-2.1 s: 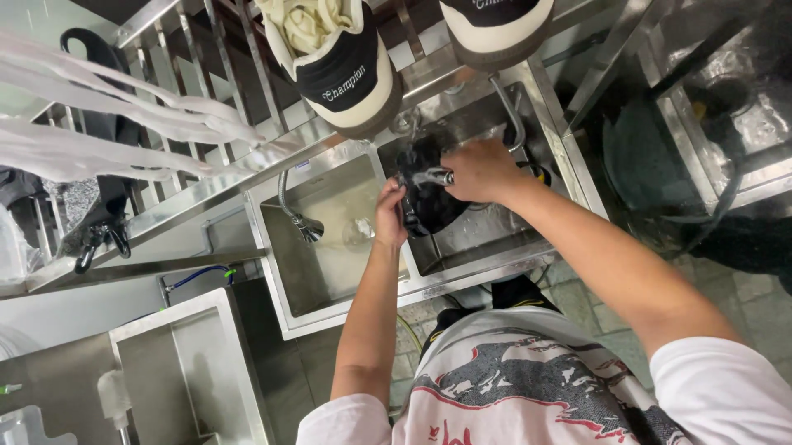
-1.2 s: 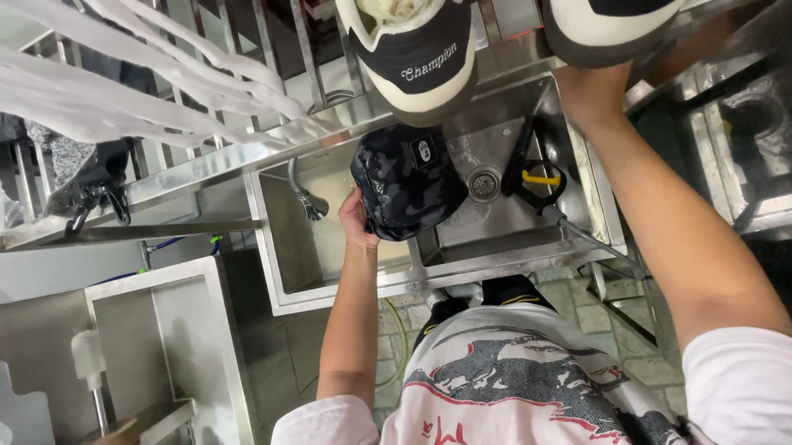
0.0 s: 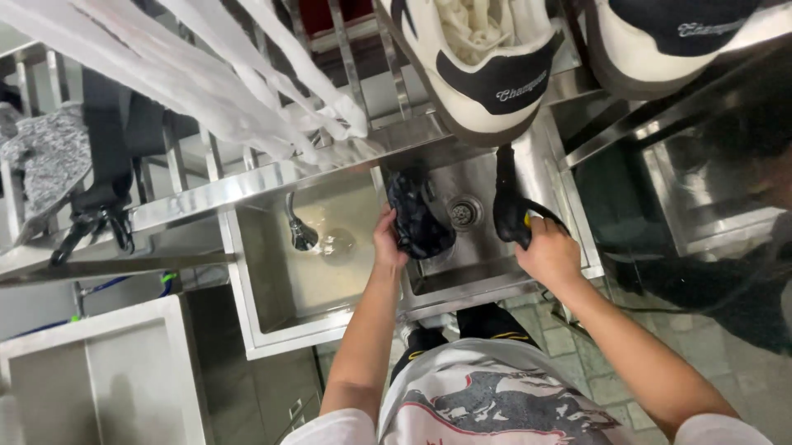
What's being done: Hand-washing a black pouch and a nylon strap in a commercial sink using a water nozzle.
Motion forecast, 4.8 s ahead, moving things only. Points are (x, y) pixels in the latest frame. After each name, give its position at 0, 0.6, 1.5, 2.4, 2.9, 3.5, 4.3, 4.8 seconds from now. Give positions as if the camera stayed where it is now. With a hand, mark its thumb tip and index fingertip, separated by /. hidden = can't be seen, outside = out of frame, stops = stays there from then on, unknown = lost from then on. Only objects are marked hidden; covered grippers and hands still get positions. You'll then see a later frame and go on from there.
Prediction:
black camouflage pouch: (418, 215) (444, 211) (421, 201) (421, 201) (421, 201) (421, 201) (442, 184) (443, 197)
black spray gun with yellow trigger: (511, 210) (486, 277) (468, 301) (468, 320) (480, 330) (503, 288) (504, 265) (526, 287)
left hand: (395, 212)/(401, 199) (424, 226)/(409, 221) (464, 254)/(484, 263) (456, 255)/(478, 264) (445, 270)/(467, 275) (399, 225)/(397, 217) (417, 173)/(411, 172) (419, 175)/(411, 172)
right hand: (518, 247)/(532, 225) (508, 307)/(514, 289) (488, 315)/(490, 303) (482, 318)/(490, 303) (494, 322)/(496, 299) (515, 334)/(524, 317) (501, 312)/(506, 295) (495, 314)/(494, 300)

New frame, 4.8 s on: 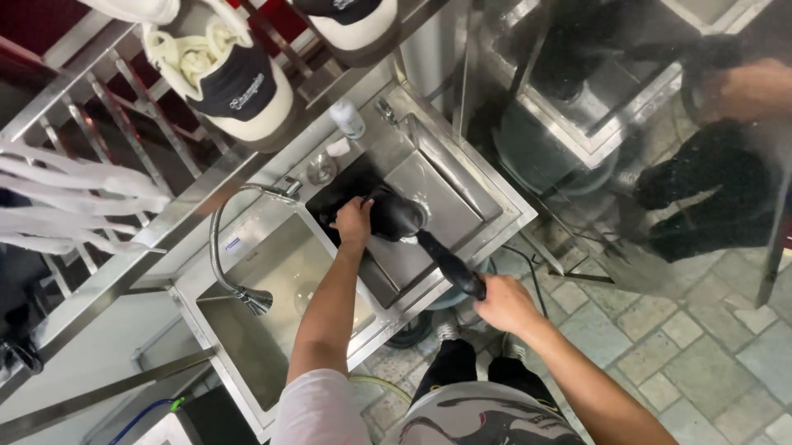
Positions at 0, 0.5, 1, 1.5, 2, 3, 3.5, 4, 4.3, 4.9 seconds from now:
black camouflage pouch: (381, 211) (365, 202) (393, 195) (385, 197) (384, 203) (379, 204) (366, 207) (368, 212) (366, 210) (362, 214)
black spray gun with yellow trigger: (453, 266) (449, 277) (454, 276) (471, 270) (475, 275) (433, 244) (430, 242) (420, 251) (422, 249) (429, 250)
left hand: (372, 199)/(366, 199) (372, 197)/(364, 196) (363, 199)/(361, 183) (344, 190)/(339, 188) (350, 213)/(348, 187) (343, 226)/(337, 193) (345, 231)/(345, 199) (354, 238)/(356, 206) (354, 239)/(356, 206) (365, 240)/(362, 208)
right hand: (479, 302)/(477, 288) (478, 309)/(478, 289) (483, 314)/(478, 293) (498, 314)/(497, 286) (507, 313)/(500, 287) (469, 275)/(461, 260) (465, 273)/(458, 262) (454, 280)/(449, 266) (454, 281)/(452, 270) (461, 279)/(458, 272)

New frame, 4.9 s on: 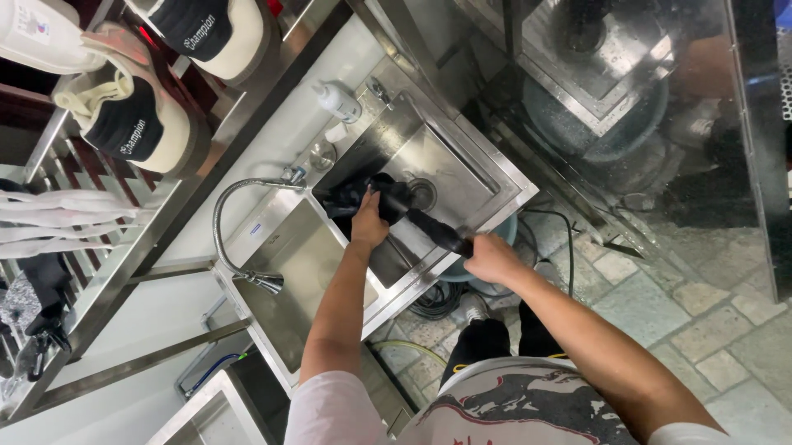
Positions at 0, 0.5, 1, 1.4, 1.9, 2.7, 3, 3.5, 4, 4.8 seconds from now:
black camouflage pouch: (365, 199) (369, 198) (364, 201) (363, 200) (362, 204) (362, 209) (371, 204) (380, 217) (377, 211) (367, 215)
black spray gun with yellow trigger: (439, 231) (424, 241) (426, 240) (440, 247) (451, 240) (447, 248) (471, 237) (454, 251) (445, 257) (421, 243)
left hand: (381, 222)/(377, 190) (368, 220)/(366, 187) (366, 228)/(369, 193) (368, 229)/(373, 195) (371, 232)/(373, 199) (377, 235)/(374, 203) (365, 224)/(359, 190) (372, 236)/(369, 202) (379, 237)/(378, 203) (392, 241)/(390, 209)
right hand: (471, 260)/(470, 252) (456, 270)/(453, 258) (454, 273)/(452, 260) (466, 277)/(460, 262) (483, 271)/(478, 258) (480, 277)/(474, 262) (501, 271)/(494, 252) (492, 281)/(484, 264) (479, 284)/(473, 270) (448, 267)/(446, 257)

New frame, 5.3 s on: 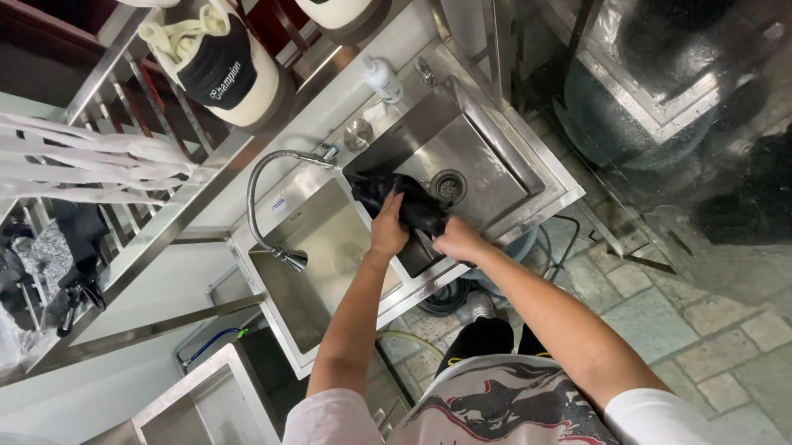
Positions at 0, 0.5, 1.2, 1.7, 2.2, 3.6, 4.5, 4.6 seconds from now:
black camouflage pouch: (398, 200) (402, 203) (408, 199) (420, 191) (424, 190) (379, 261) stops
black spray gun with yellow trigger: (427, 222) (421, 221) (458, 209) (503, 220) (518, 218) (456, 236) (467, 252) (467, 249)
left hand: (400, 224)/(403, 191) (402, 227)/(402, 193) (405, 224)/(402, 190) (379, 174)/(358, 177) (400, 180)/(388, 183) (339, 266)/(340, 261) (408, 273)/(400, 260) (391, 271)/(392, 256)
right hand: (440, 246)/(439, 243) (431, 233)/(431, 226) (475, 231)/(480, 234) (522, 262)/(524, 259) (533, 264)/(533, 256) (483, 269)/(487, 269) (500, 285)/(498, 276) (500, 286)/(497, 276)

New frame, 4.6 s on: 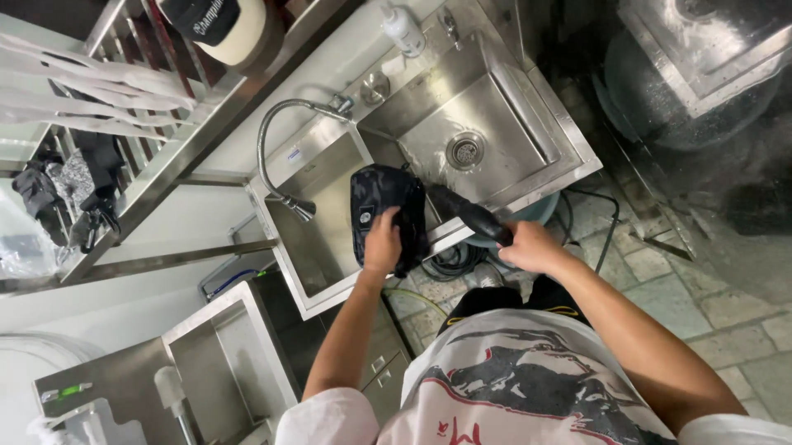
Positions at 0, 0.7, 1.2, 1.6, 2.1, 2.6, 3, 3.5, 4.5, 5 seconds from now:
black camouflage pouch: (389, 216) (380, 218) (385, 225) (389, 207) (396, 202) (375, 186) (375, 188) (378, 188) (382, 199) (387, 204)
black spray gun with yellow trigger: (473, 215) (436, 250) (437, 254) (412, 252) (425, 236) (423, 226) (423, 231) (426, 234) (424, 227) (416, 236)
left hand: (396, 231)/(398, 216) (396, 253)/(383, 242) (385, 253)/(381, 252) (367, 227)/(366, 224) (374, 207)/(372, 207) (378, 202)/(374, 200) (375, 206)/(371, 205) (368, 208)/(364, 207) (371, 222)/(370, 219) (372, 221)/(369, 220)
right hand: (502, 255)/(501, 245) (471, 270)/(466, 257) (473, 273)/(466, 263) (439, 264)/(431, 256) (442, 247)/(434, 237) (448, 241)/(436, 223) (449, 245)/(440, 234) (452, 249)/(443, 237) (460, 240)/(447, 236) (439, 248)/(428, 233)

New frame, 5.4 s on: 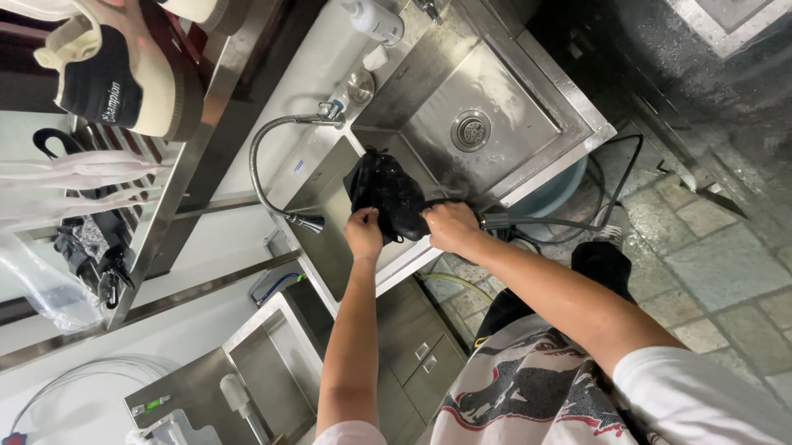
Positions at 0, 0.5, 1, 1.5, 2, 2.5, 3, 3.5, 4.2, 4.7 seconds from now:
black camouflage pouch: (386, 195) (387, 191) (381, 182) (365, 190) (360, 183) (375, 197) (381, 194) (375, 181) (352, 167) (322, 162)
black spray gun with yellow trigger: (417, 221) (421, 218) (447, 208) (443, 197) (452, 196) (450, 196) (460, 193) (449, 175) (419, 166) (427, 152)
left hand: (374, 209)/(372, 210) (376, 203)/(374, 202) (364, 196)/(354, 180) (373, 191)/(357, 173) (369, 201)/(357, 193) (409, 194)/(400, 189) (356, 201)/(346, 198) (345, 187)/(337, 172) (315, 196)/(302, 182) (292, 200)/(278, 163)
right hand: (438, 231)/(428, 220) (444, 228)/(437, 215) (481, 215)/(469, 203) (483, 212)/(473, 199) (491, 217)/(488, 206) (491, 219)/(481, 202) (499, 220)/(490, 201) (482, 205)/(479, 193) (454, 197)/(440, 186) (466, 186)/(441, 181)

